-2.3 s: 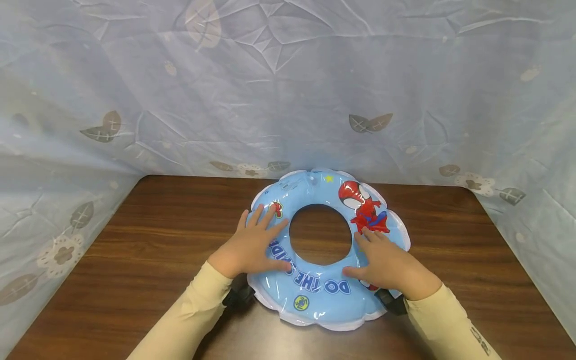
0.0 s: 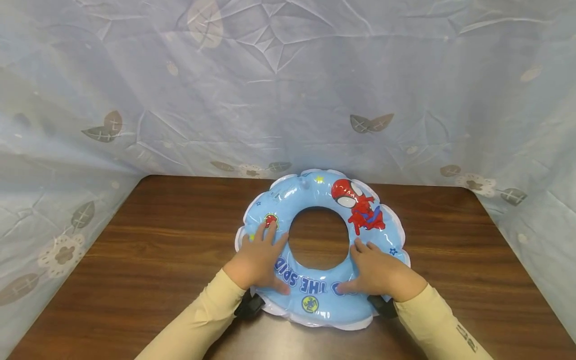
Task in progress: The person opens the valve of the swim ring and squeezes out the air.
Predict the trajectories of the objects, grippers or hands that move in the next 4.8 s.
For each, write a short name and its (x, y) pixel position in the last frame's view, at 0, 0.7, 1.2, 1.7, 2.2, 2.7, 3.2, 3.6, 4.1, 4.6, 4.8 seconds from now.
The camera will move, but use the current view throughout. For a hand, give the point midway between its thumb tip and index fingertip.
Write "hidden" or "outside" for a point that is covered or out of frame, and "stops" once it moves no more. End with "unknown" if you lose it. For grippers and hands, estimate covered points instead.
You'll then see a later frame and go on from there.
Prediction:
right hand: (341, 268) (341, 267) (355, 256) (348, 266) (346, 267) (346, 263) (351, 257) stops

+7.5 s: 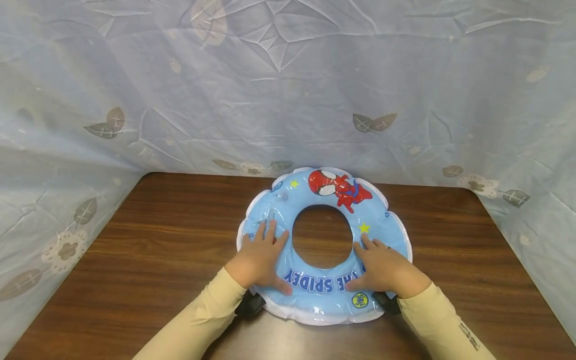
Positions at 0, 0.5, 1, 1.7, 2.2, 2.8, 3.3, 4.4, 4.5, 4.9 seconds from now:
blue Spider-Man swim ring: (324, 246) (324, 249) (324, 250) (324, 247) (323, 269) stops
left hand: (288, 259) (289, 256) (296, 251) (295, 257) (300, 251) (326, 223) (328, 222) (318, 233) (303, 237) (280, 237)
right hand: (348, 266) (349, 265) (348, 260) (347, 264) (352, 253) (341, 228) (339, 231) (356, 242) (359, 246) (358, 253)

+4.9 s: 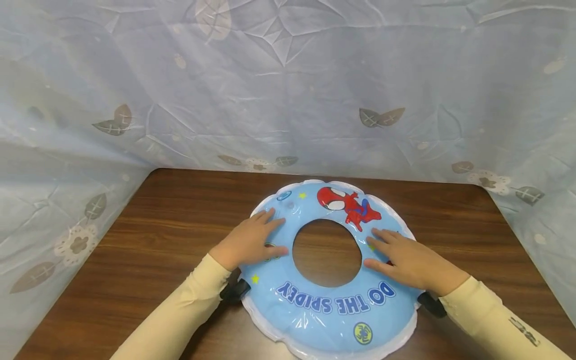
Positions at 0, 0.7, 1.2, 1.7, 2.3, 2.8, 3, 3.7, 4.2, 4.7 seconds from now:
left hand: (285, 234) (292, 256) (293, 270) (299, 274) unknown
right hand: (363, 250) (367, 264) (363, 276) (361, 279) (358, 281) (360, 279) (360, 280) (359, 279) (362, 236) (336, 216)

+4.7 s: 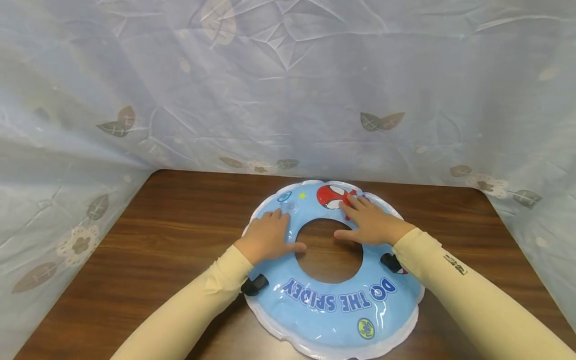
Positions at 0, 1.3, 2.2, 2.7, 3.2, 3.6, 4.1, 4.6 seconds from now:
left hand: (296, 232) (304, 237) (288, 243) (293, 258) (299, 272) (300, 269) (306, 281) (308, 282)
right hand: (337, 218) (310, 216) (361, 249) (363, 262) (359, 277) (361, 276) (358, 288) (358, 289)

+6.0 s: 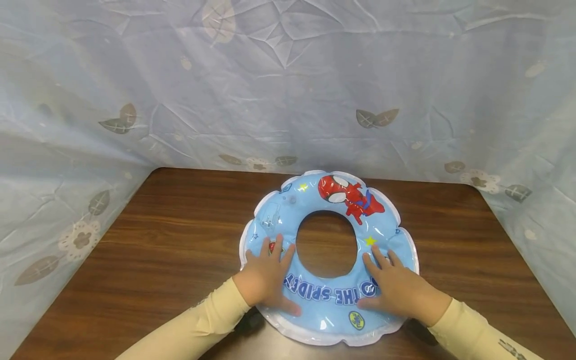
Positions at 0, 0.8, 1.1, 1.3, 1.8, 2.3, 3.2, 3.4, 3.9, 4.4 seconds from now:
left hand: (296, 276) (292, 256) (293, 256) (293, 256) (324, 220) (337, 214) (337, 218) (336, 217) (337, 219) (339, 227)
right hand: (358, 280) (358, 258) (358, 259) (357, 259) (351, 217) (349, 215) (350, 219) (357, 222) (371, 235) (373, 246)

